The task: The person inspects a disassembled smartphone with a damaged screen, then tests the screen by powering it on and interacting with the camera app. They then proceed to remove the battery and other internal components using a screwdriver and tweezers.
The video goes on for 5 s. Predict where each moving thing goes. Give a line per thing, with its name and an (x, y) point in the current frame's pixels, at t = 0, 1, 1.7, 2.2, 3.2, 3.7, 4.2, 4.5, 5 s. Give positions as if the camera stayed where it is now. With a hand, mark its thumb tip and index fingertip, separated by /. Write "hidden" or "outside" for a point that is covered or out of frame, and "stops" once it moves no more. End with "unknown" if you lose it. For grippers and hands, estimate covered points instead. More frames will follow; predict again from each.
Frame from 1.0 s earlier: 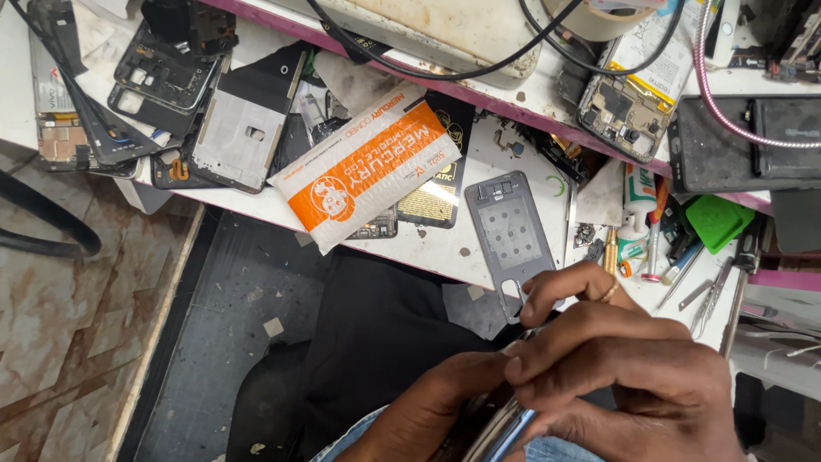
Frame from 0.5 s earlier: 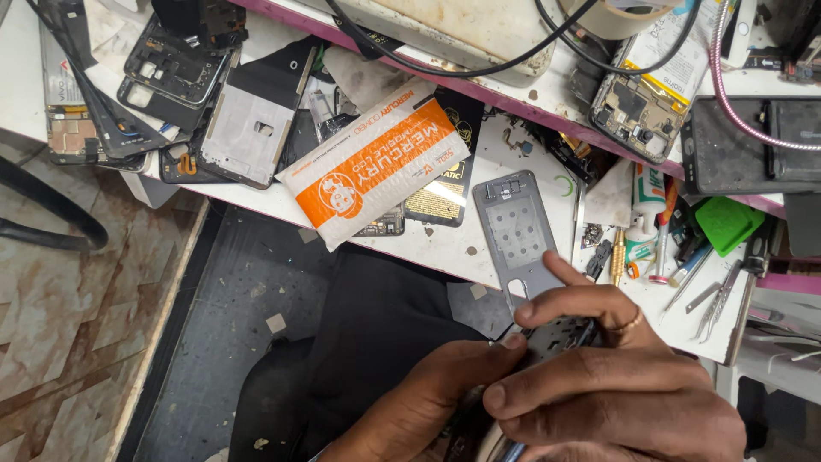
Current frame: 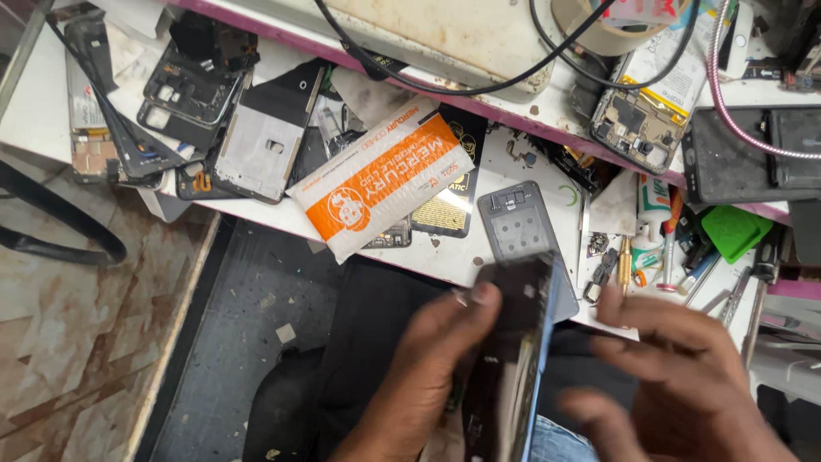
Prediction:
opened smartphone with exposed battery: (507, 366) (426, 329) (470, 323) (442, 333) (541, 420) (496, 423) (494, 416) (497, 414) (505, 409)
left hand: (486, 288)/(520, 304) (390, 282)/(380, 247) (422, 308)/(410, 268) (390, 310)/(372, 279) (489, 430)/(507, 423) (508, 430)/(520, 403) (502, 432)/(510, 420) (508, 436)/(514, 421) (506, 428)/(511, 409)
right hand: (581, 396)/(611, 361) (549, 376)/(522, 375) (609, 347)/(558, 325) (603, 355)/(551, 303) (602, 421)/(601, 371) (522, 422)/(545, 395) (513, 415)/(536, 385) (515, 412)/(544, 390) (487, 428)/(525, 375)

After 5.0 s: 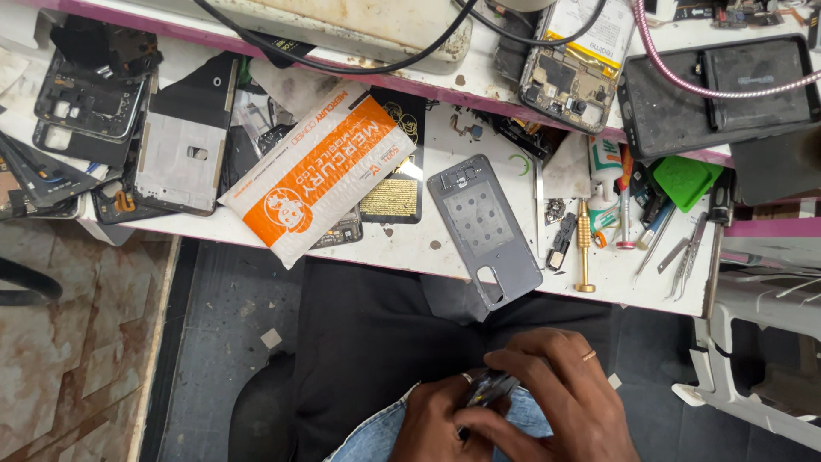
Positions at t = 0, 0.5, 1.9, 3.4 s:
opened smartphone with exposed battery: (485, 395) (482, 390) (490, 351) (536, 375)
left hand: (490, 412)/(493, 392) (481, 413)/(485, 400) (536, 369)/(520, 362) (494, 416)/(503, 331)
right hand: (466, 419)/(497, 360) (460, 412)/(500, 360) (719, 256)/(730, 262) (677, 354)/(667, 328)

